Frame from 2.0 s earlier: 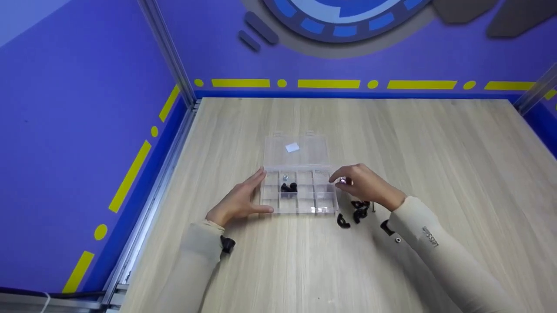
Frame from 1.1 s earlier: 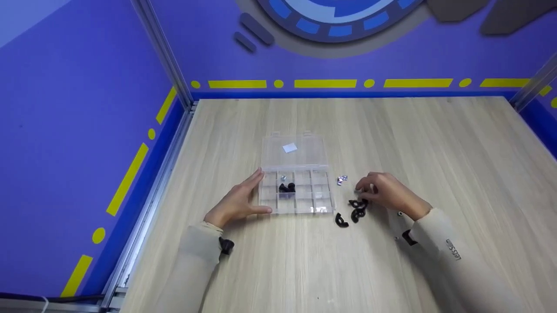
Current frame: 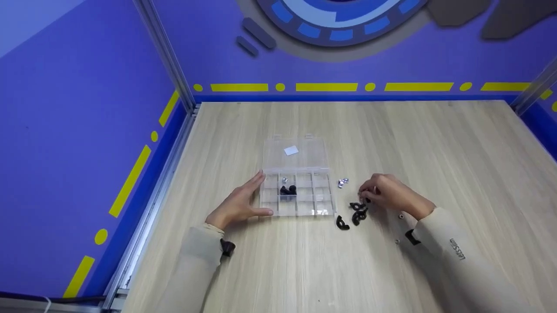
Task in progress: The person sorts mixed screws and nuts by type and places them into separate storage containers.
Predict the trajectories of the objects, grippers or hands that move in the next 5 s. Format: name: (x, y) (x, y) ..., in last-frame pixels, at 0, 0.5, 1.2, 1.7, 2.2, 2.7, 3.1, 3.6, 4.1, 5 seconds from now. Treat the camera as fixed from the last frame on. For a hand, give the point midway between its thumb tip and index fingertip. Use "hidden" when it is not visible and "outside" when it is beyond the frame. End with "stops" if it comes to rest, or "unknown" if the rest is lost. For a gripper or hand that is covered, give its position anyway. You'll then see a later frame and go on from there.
curved black plastic piece: (363, 200) (354, 188) (319, 183) (304, 183) (294, 188) stops
right hand: (363, 198) (352, 191) (320, 189) (303, 191) (294, 193) (291, 197) (290, 199) (291, 201) (294, 197) (296, 197)

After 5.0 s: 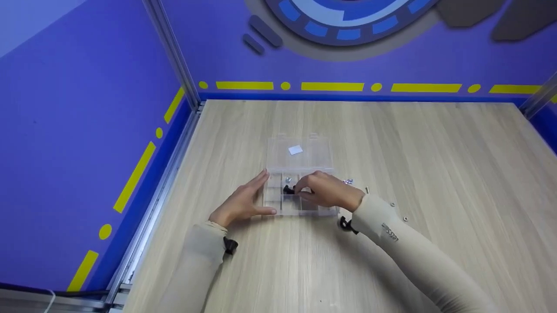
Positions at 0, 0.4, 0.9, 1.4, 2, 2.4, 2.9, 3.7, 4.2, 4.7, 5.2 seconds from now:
small silver nut: (351, 181) (351, 181) (351, 181) (351, 181) (351, 181) (349, 179) (350, 180) (344, 176) (329, 178) (308, 176) (294, 177)
right hand: (300, 196) (319, 182) (364, 187) (371, 192) (353, 186) (348, 185) (349, 185) (345, 181) (331, 184) (311, 182) (300, 183)

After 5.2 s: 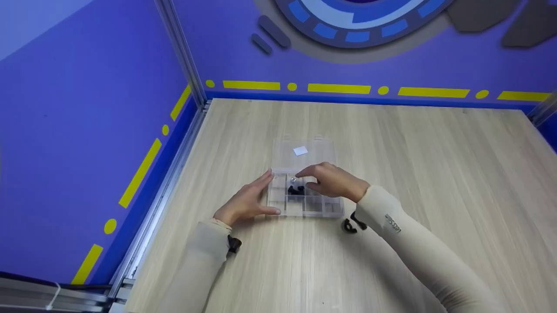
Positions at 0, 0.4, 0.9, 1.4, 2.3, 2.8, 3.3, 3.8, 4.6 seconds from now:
right hand: (305, 184) (302, 184) (301, 186) (300, 187) (301, 184) (330, 172) (348, 181) (350, 188) (352, 186)

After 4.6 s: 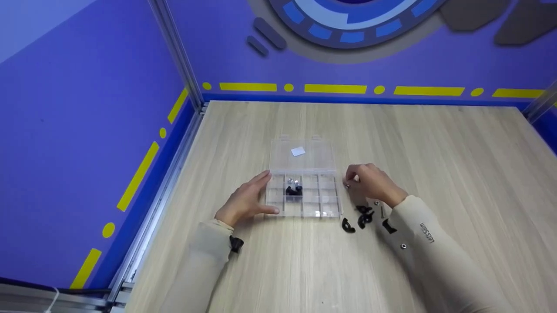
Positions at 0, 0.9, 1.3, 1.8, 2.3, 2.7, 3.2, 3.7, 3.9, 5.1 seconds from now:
small silver nut: (346, 181) (318, 175) (299, 175) (293, 179) (292, 181) (292, 181) (293, 180) (293, 180) (293, 180) hidden
right hand: (349, 186) (322, 179) (304, 180) (296, 184) (296, 186) (297, 187) (312, 172) (345, 179) (348, 186) (352, 189)

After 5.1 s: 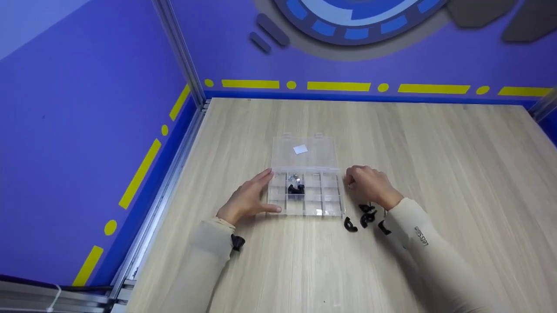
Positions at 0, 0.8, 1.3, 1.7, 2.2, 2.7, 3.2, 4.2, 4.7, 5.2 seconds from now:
small silver nut: (350, 183) (340, 175) (327, 173) (313, 176) (304, 174) (297, 175) (294, 177) stops
right hand: (355, 188) (342, 179) (329, 179) (316, 180) (308, 179) (302, 179) (297, 180) (296, 189) (296, 188) (314, 177)

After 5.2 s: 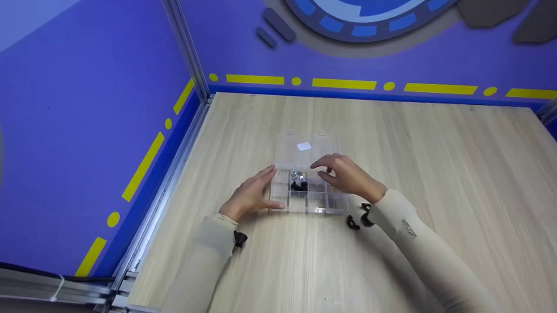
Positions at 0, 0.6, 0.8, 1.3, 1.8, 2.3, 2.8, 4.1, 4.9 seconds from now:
small silver nut: hidden (383, 200) (383, 200) (383, 200) (383, 200) (383, 198) (374, 192) (364, 181) (346, 176)
right hand: (318, 174) (370, 186) (381, 191) (394, 202) (391, 205) (386, 202) (375, 194) (370, 184) (349, 180)

